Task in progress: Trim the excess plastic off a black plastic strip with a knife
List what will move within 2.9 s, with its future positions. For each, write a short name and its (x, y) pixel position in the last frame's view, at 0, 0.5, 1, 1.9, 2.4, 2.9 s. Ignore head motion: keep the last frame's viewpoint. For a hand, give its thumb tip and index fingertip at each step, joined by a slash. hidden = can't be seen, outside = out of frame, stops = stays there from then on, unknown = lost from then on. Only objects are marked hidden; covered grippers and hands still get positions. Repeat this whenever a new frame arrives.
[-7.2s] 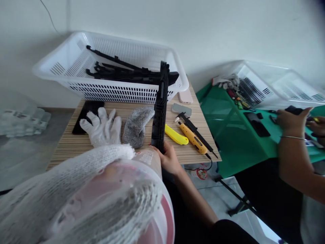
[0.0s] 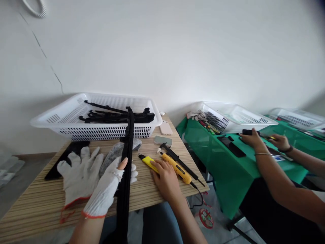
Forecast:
long black plastic strip: (125, 173) hidden hidden (125, 185) stops
yellow utility knife: (151, 163) (157, 177) (155, 176) (152, 181) (155, 175) (153, 180)
right hand: (152, 170)/(149, 161) (153, 181)/(154, 175) (151, 181)/(150, 178) (151, 178)/(151, 175) (152, 179)/(151, 175) (149, 180)/(151, 178)

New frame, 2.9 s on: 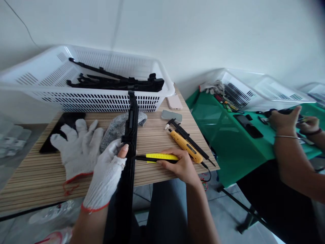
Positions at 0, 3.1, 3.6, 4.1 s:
long black plastic strip: (127, 165) (125, 180) (124, 167) (126, 175)
yellow utility knife: (159, 158) (156, 152) stops
left hand: (134, 144)/(129, 147) (113, 145)/(97, 128) (102, 146)/(101, 131) (68, 127)/(57, 121)

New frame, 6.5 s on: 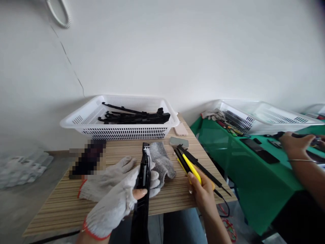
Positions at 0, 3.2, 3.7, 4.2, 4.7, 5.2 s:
yellow utility knife: (189, 167) (172, 173) (169, 179) (170, 177) stops
right hand: (186, 172)/(183, 176) (167, 176)/(173, 188) (167, 178)/(172, 189) (168, 178)/(172, 188) (168, 180)/(170, 187) (167, 183)/(166, 181)

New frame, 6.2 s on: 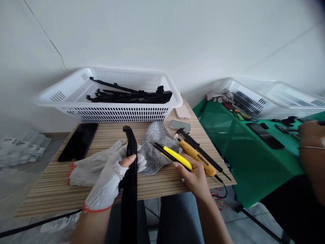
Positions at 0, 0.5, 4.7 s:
left hand: (143, 156)/(138, 151) (138, 133)/(136, 134) (146, 153)/(141, 146)

